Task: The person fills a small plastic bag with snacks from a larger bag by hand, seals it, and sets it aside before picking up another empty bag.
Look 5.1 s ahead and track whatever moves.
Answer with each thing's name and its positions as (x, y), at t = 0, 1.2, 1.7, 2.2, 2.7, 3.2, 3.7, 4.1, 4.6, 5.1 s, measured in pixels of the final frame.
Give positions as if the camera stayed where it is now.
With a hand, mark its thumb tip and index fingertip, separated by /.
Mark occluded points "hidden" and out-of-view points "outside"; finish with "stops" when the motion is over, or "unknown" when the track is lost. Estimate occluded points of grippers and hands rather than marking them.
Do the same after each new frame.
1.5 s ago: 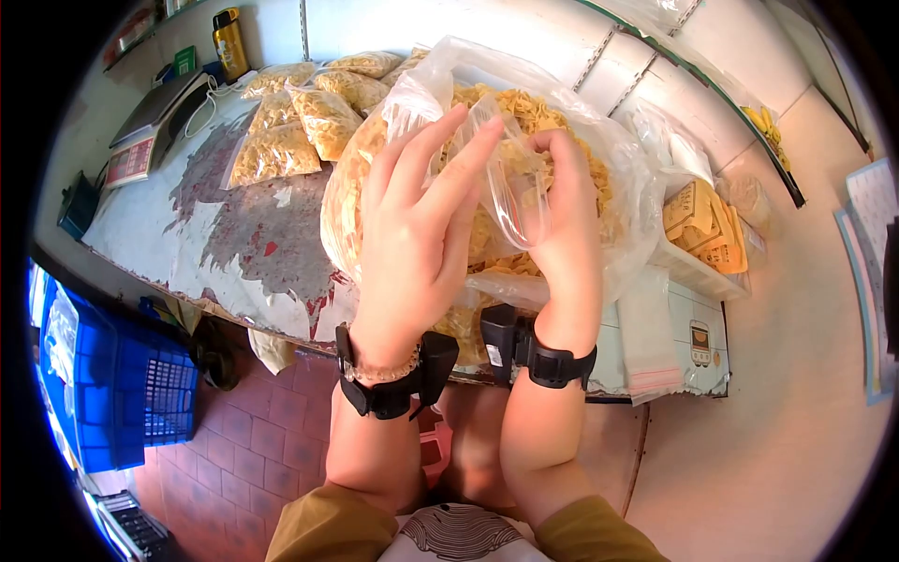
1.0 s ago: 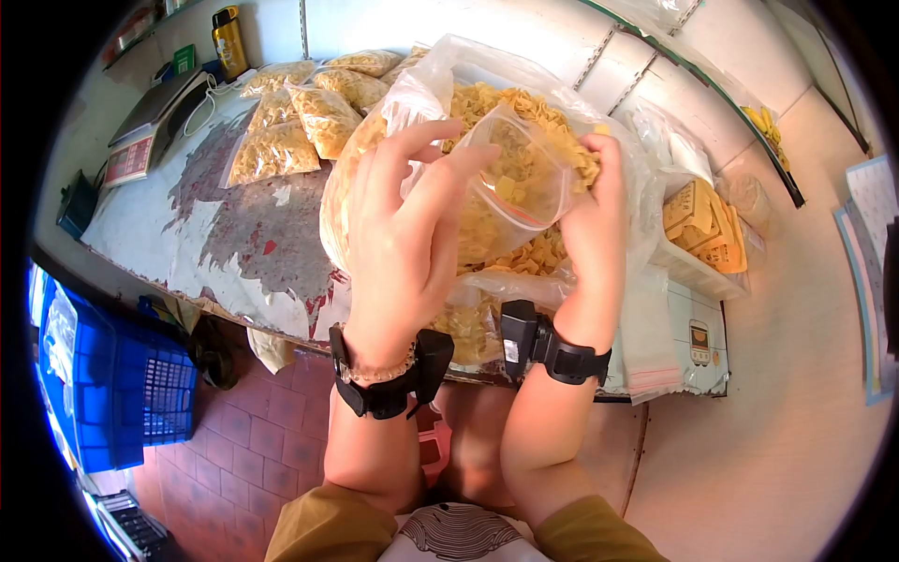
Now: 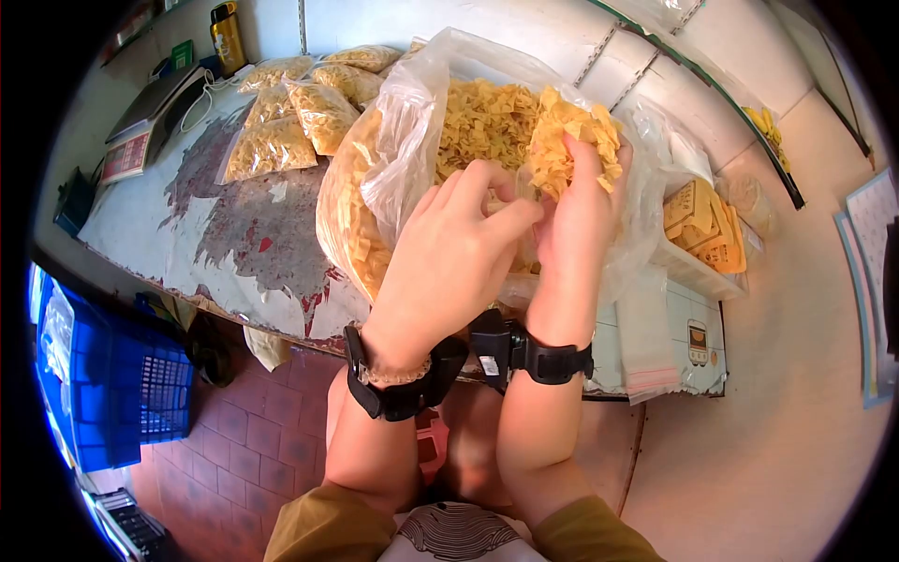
small clear zip bag: (514, 204) (473, 221) (479, 218) (462, 203) (463, 224) (436, 217) (429, 211) (442, 199) (449, 211) (425, 219)
handful of yellow snack chips: (570, 140) (506, 177) (511, 164) (487, 154) hidden hidden hidden hidden hidden hidden
left hand: (511, 225)/(529, 205) (448, 171)/(463, 158) (452, 167)/(468, 159) (425, 152)/(436, 142) (455, 175)/(469, 163) (400, 152)/(414, 137) (399, 156)/(413, 140) (399, 151)/(408, 137) (421, 160)/(434, 148) (418, 164)/(395, 104)
right hand: (574, 128)/(591, 116) (492, 196)/(488, 163) (487, 180)/(493, 155) (501, 160)/(514, 121) (479, 183)/(479, 173) (455, 182)/(449, 184) (450, 214)/(449, 148) (509, 186)/(513, 146) (477, 169)/(476, 173) (425, 200)/(442, 201)

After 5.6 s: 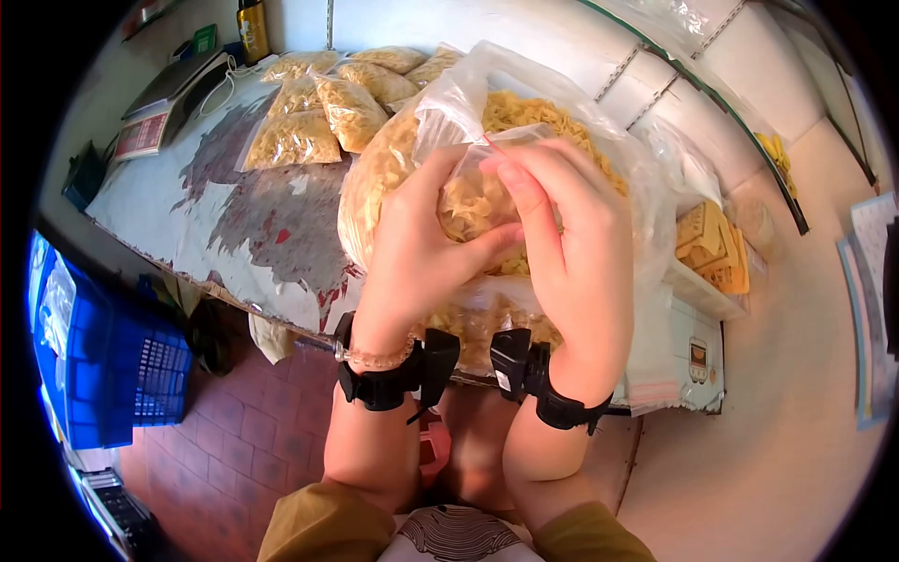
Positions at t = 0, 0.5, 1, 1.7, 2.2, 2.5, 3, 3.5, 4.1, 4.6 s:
left hand: (516, 228)/(472, 149) (512, 226)/(492, 186) (501, 202)/(482, 166) (522, 214)/(487, 152) (511, 203)/(488, 168) (495, 203)/(487, 179) (524, 212)/(498, 179) (513, 212)/(497, 183) (495, 198)/(476, 167) (498, 192)/(477, 161)
right hand: (508, 170)/(505, 162) (483, 176)/(485, 189) (572, 184)/(578, 158) (563, 154)/(559, 140) (489, 185)/(499, 196) (478, 195)/(489, 223) (554, 196)/(556, 193) (476, 207)/(486, 190) (575, 151)/(563, 147) (499, 253)/(535, 179)

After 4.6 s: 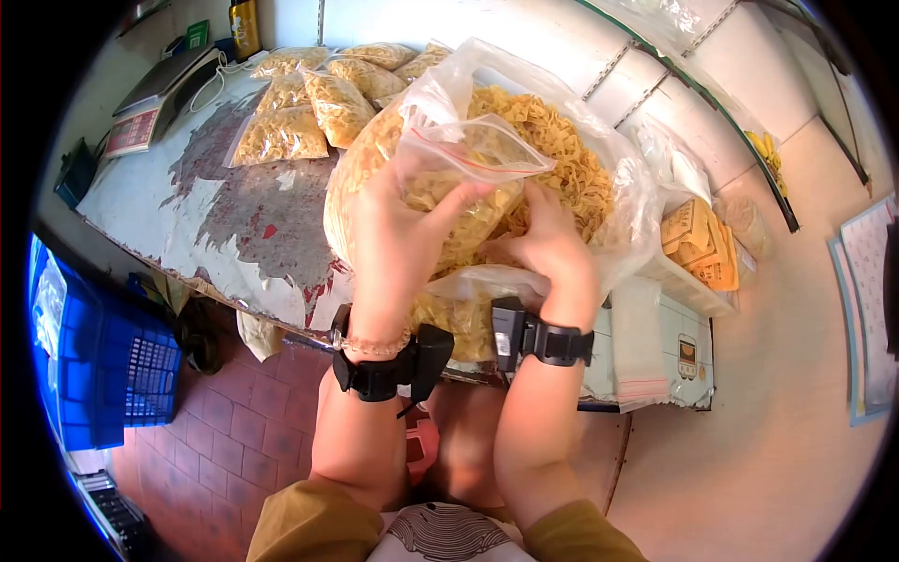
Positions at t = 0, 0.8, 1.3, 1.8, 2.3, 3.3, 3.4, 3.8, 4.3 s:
handful of yellow snack chips: hidden hidden (579, 176) (633, 156) (555, 154) (529, 140) (530, 144) (505, 147) (481, 183)
right hand: (485, 248)/(522, 174) (500, 249)/(503, 210) (548, 185)/(562, 160) (635, 143)/(668, 127) (539, 157)/(556, 129) (516, 120)/(524, 122) (512, 130)/(519, 140) (515, 142)/(492, 139) (499, 166)/(477, 178)

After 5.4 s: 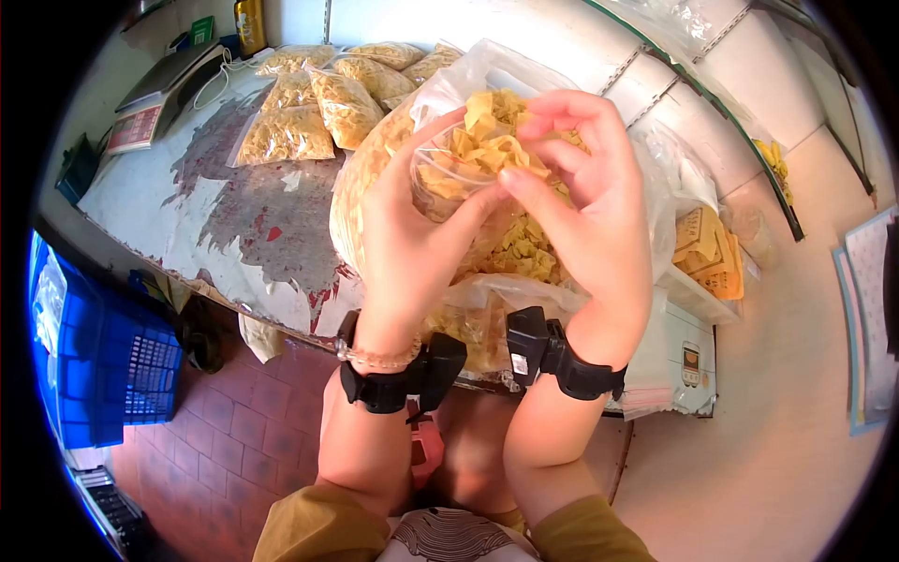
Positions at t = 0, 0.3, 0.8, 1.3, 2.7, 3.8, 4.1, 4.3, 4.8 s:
small clear zip bag: (461, 190) (464, 194) (423, 183) (464, 200) (462, 199) (434, 186) (440, 192) (438, 207) (464, 213)
left hand: (509, 185)/(461, 112) (512, 201)/(471, 121) (465, 173)/(445, 122) (478, 169)/(455, 129) (508, 201)/(478, 128) (477, 191)/(470, 142) (491, 191)/(478, 147) (483, 199)/(472, 167) (486, 198)/(484, 188)
right hand: (523, 137)/(531, 121) (497, 130)/(490, 145) (439, 171)/(438, 177) (562, 157)/(556, 107) (490, 165)/(497, 182) (434, 206)/(437, 197) (459, 195)/(469, 182) (458, 195)/(467, 190) (497, 149)/(498, 133)

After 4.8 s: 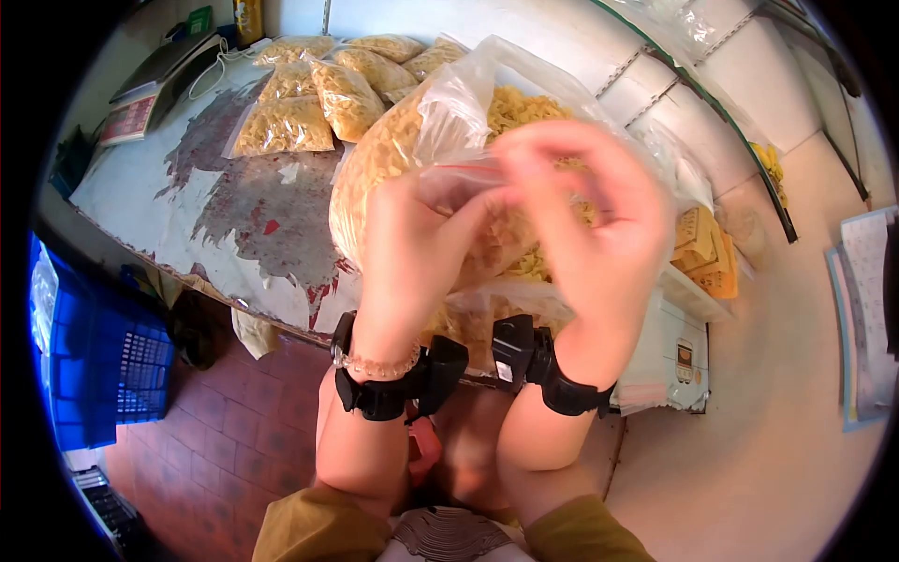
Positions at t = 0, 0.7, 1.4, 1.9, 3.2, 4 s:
small clear zip bag: (475, 208) (507, 213) (512, 207) (516, 209) (500, 210) (500, 207)
handful of yellow snack chips: hidden hidden (567, 203) (625, 167) (549, 161) (553, 168)
left hand: (498, 194)/(495, 183) (511, 180)/(503, 159) (542, 216)/(511, 146) (538, 227)/(521, 142) (536, 211)/(500, 140) (534, 200)/(513, 175)
right hand: (521, 146)/(521, 129) (486, 266)/(492, 204) (541, 209)/(555, 187) (622, 162)/(636, 159) (545, 159)/(545, 149) (553, 159)/(568, 123)

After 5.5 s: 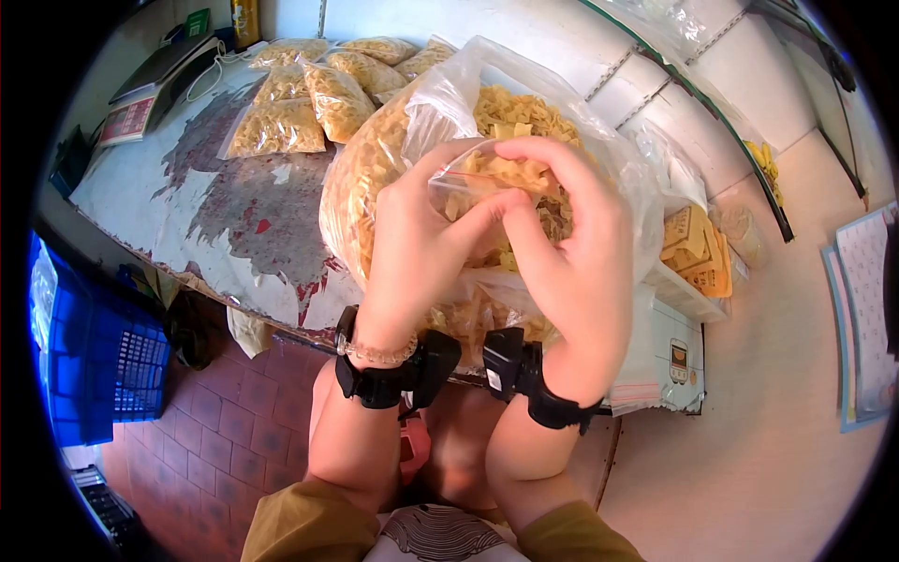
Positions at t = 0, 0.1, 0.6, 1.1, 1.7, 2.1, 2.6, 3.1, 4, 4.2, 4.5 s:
small clear zip bag: (471, 190) (468, 189) (461, 188) (457, 198) (483, 209) (463, 208) (514, 220) (496, 206) (504, 204) (499, 204) (495, 203)
left hand: (515, 195)/(484, 140) (519, 195)/(484, 143) (506, 196)/(478, 141) (488, 195)/(485, 160) (516, 191)/(490, 148) (504, 186)/(486, 145) (525, 222)/(510, 174) (517, 214)/(508, 155) (501, 209)/(499, 150) (500, 208)/(499, 151) (502, 210)/(511, 159)
right hand: (505, 189)/(501, 171) (537, 187)/(532, 160) (506, 188)/(491, 168) (488, 200)/(491, 213) (550, 177)/(545, 165) (501, 225)/(498, 186) (557, 225)/(559, 198) (529, 210)/(516, 189) (509, 196)/(515, 172) (495, 189)/(498, 177) (464, 204)/(485, 207)

